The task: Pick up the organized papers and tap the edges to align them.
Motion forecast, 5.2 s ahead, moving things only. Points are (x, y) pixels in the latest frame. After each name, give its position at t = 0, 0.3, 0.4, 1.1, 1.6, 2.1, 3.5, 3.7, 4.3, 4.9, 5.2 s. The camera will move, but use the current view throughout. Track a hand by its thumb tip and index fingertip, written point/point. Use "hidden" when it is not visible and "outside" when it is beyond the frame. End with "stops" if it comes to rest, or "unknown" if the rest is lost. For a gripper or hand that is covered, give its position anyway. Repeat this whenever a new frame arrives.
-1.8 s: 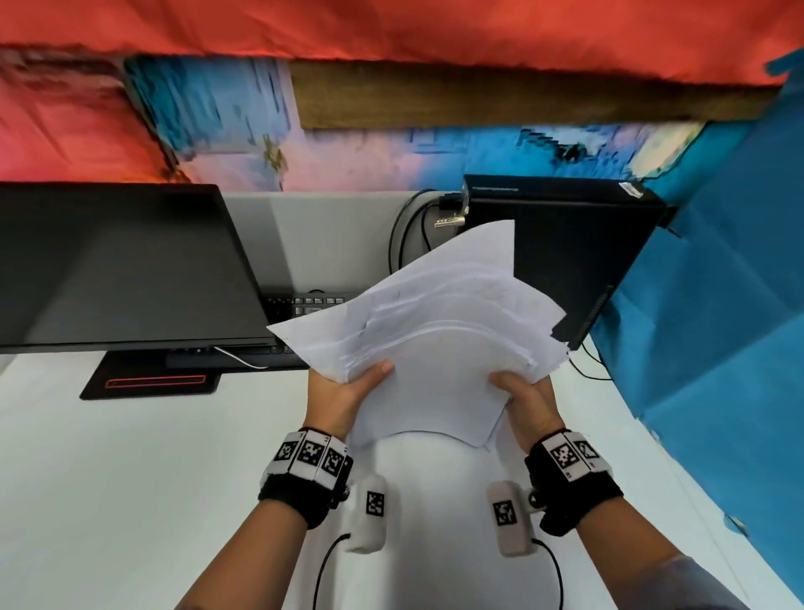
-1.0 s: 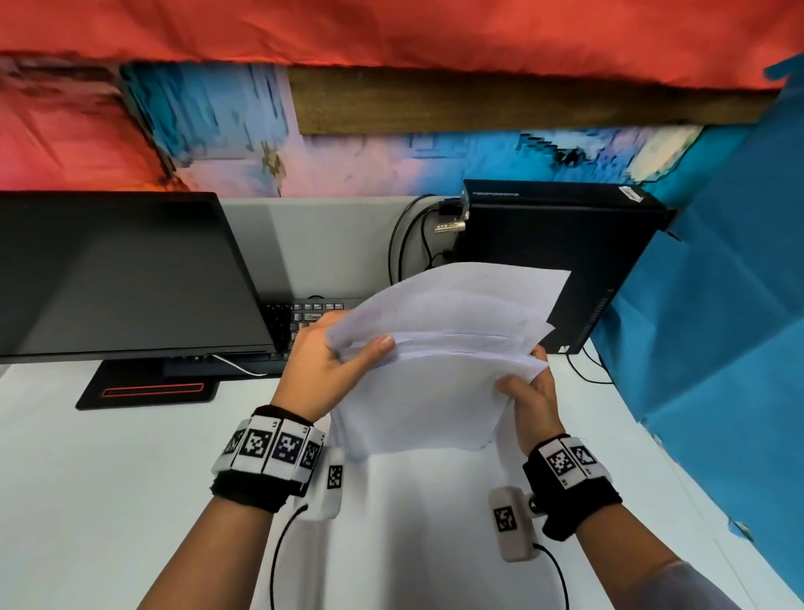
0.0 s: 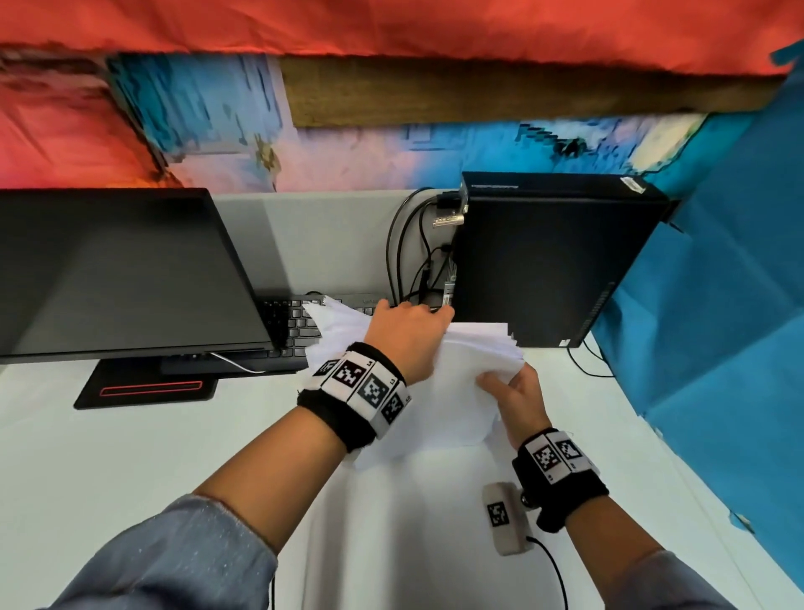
stack of white papers: (425, 384) (424, 379) (424, 367) (437, 371) (443, 385) (443, 387) (438, 367) (400, 357) (395, 424) (408, 427) (422, 363)
left hand: (427, 357)/(442, 314) (427, 331)/(440, 336) (439, 321)/(454, 328) (371, 358)/(348, 306) (390, 374)/(382, 368) (397, 393)/(379, 373) (399, 394)/(389, 374) (365, 376)/(359, 370) (349, 426)/(339, 427) (372, 415)/(367, 403) (366, 386)/(334, 361)
right hand: (476, 377)/(475, 353) (470, 379)/(478, 355) (470, 376)/(486, 337) (491, 377)/(502, 359) (489, 388)/(500, 369) (524, 373)/(524, 344) (482, 405)/(485, 347) (461, 386)/(460, 333) (433, 401)/(448, 377) (443, 421)/(452, 410) (475, 381)/(479, 353)

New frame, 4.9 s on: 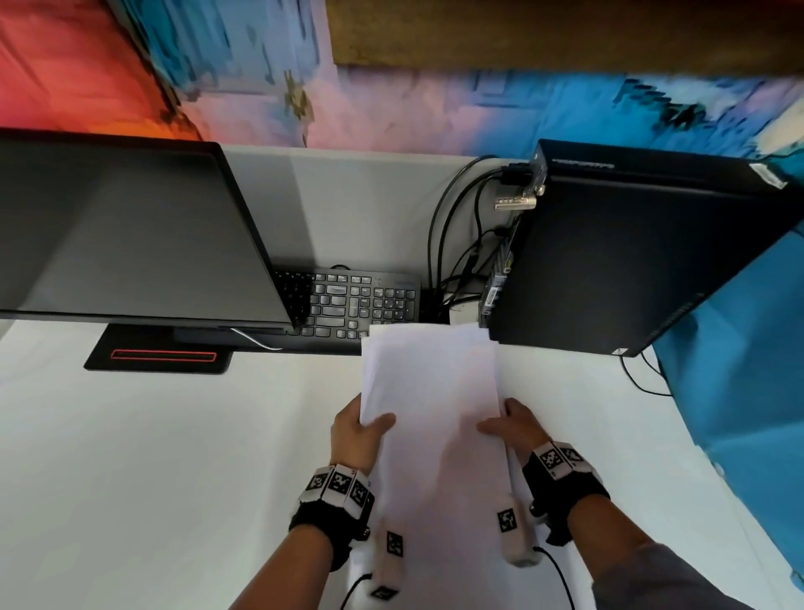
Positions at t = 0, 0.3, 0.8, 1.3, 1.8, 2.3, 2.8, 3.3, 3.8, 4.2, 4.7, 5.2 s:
stack of white papers: (436, 434) (465, 375) (471, 397) (468, 395) (485, 395) (489, 406) (455, 410) (476, 403) (465, 388) (459, 423) (461, 424) (461, 432)
left hand: (398, 420)/(393, 404) (398, 398)/(362, 360) (414, 394)/(378, 333) (390, 354)/(383, 323) (492, 382)/(497, 325) (473, 382)/(485, 333) (407, 371)/(410, 363) (383, 419)/(374, 395) (381, 389)/(374, 369) (388, 429)/(369, 380) (391, 395)/(371, 385) (348, 345)/(355, 385)
right hand: (474, 430)/(485, 415) (525, 402)/(532, 368) (567, 389)/(584, 368) (569, 376)/(576, 352) (542, 383)/(573, 354) (511, 363)/(507, 340) (483, 364)/(467, 345) (552, 353)/(550, 337) (546, 404)/(545, 384) (550, 445)/(569, 386) (562, 425)/(566, 412) (571, 386)/(566, 406)

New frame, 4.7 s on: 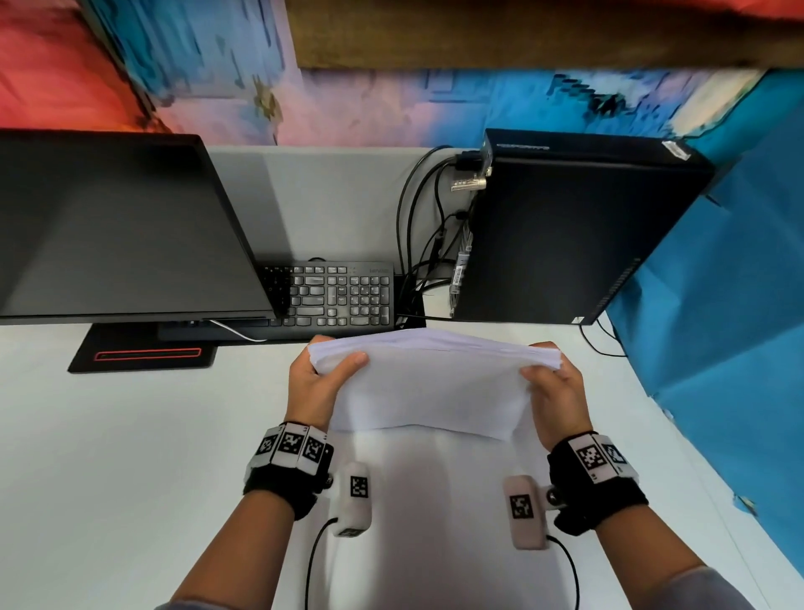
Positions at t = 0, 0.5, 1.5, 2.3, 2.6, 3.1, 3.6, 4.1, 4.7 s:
stack of white papers: (433, 380) (433, 386) (434, 376) (439, 366) (432, 360) (426, 354) (419, 357) (423, 352) (418, 360)
left hand: (369, 359)/(350, 353) (327, 315)/(336, 352) (367, 238)/(382, 286) (387, 362)/(378, 344) (373, 341)/(351, 299) (342, 297)/(349, 299) (338, 303)/(356, 301) (347, 321)/(338, 289) (353, 375)/(352, 356)
right hand: (522, 374)/(523, 361) (527, 339)/(523, 357) (440, 365)/(450, 361) (486, 366)/(490, 336) (510, 327)/(520, 296) (508, 304)/(520, 294) (496, 306)/(508, 300) (525, 313)/(504, 295) (479, 395)/(478, 344)

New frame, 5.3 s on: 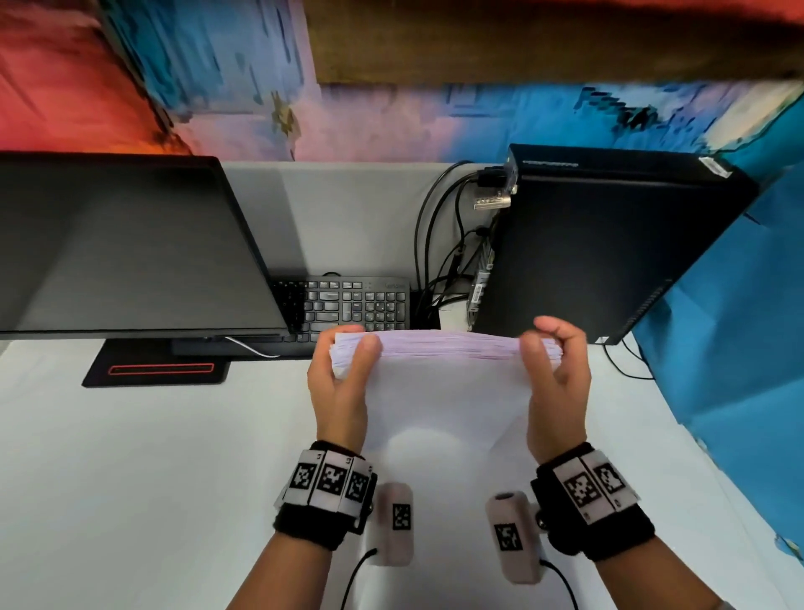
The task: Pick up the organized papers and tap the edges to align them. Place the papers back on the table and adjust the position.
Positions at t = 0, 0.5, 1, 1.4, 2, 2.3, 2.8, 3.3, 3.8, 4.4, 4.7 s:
stack of white papers: (446, 381) (439, 385) (439, 385) (434, 380) (444, 383) (440, 384) (435, 374) (433, 380) (434, 367) (418, 454) (409, 449)
left hand: (371, 341)/(365, 329) (352, 333)/(369, 329) (371, 336)/(373, 346) (371, 335)/(372, 353) (370, 338)/(368, 360) (353, 368)/(370, 363) (383, 391)/(356, 360) (375, 411)/(372, 393) (369, 403)/(368, 372) (358, 467)/(352, 447) (347, 462)/(341, 438)
right hand: (530, 341)/(538, 321) (520, 323)/(537, 317) (492, 329)/(554, 309) (438, 364)/(458, 306) (521, 379)/(550, 300) (522, 401)/(508, 351) (496, 420)/(493, 369) (480, 396)/(487, 369) (481, 385)/(494, 361) (472, 444)/(484, 439) (460, 443)/(475, 424)

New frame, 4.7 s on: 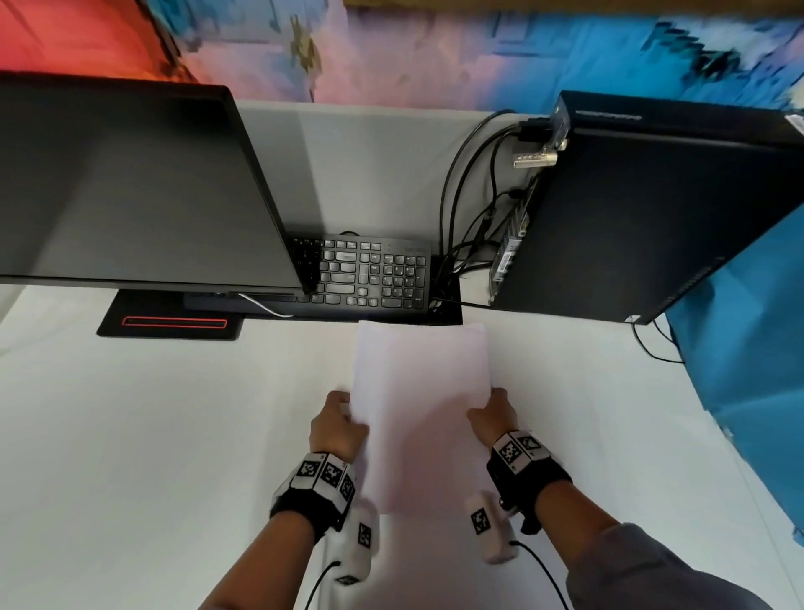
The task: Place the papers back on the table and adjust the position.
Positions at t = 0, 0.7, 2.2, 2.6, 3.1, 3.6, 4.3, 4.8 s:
left hand: (360, 426)/(355, 402) (369, 388)/(365, 385) (339, 487)/(337, 471) (364, 473)/(349, 495) (351, 473)/(342, 472) (337, 465)/(341, 457) (347, 455)/(352, 467) (370, 433)/(366, 439)
right hand: (474, 414)/(490, 397) (463, 378)/(493, 358) (497, 481)/(482, 468) (493, 482)/(481, 475) (494, 481)/(481, 479) (496, 475)/(486, 482) (469, 444)/(474, 429) (483, 439)/(489, 426)

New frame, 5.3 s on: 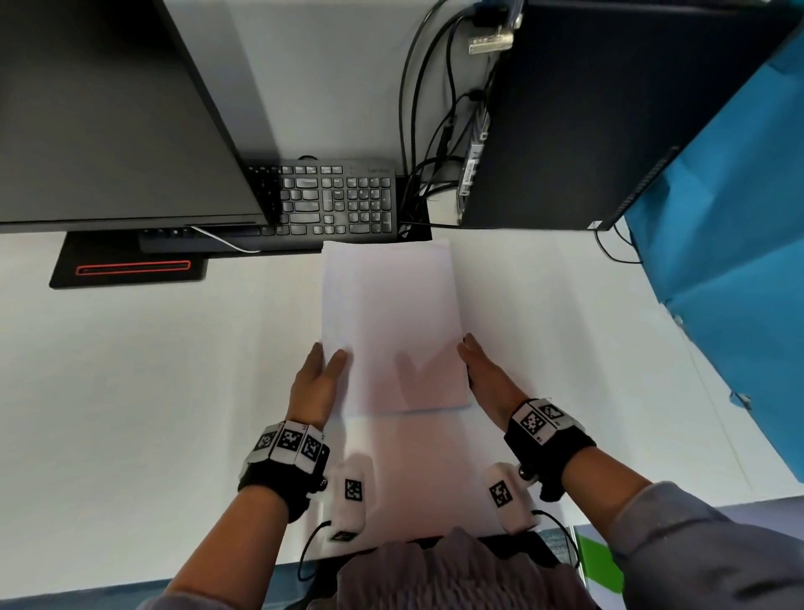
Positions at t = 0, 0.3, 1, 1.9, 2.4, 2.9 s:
left hand: (342, 351)/(317, 343) (349, 342)/(327, 355) (344, 303)/(320, 293) (337, 284)/(316, 275) (348, 375)/(316, 346) (334, 414)/(318, 349)
right hand: (452, 334)/(465, 331) (441, 351)/(468, 329) (445, 298)/(460, 285) (448, 257)/(446, 262) (446, 350)/(470, 331) (443, 410)/(469, 342)

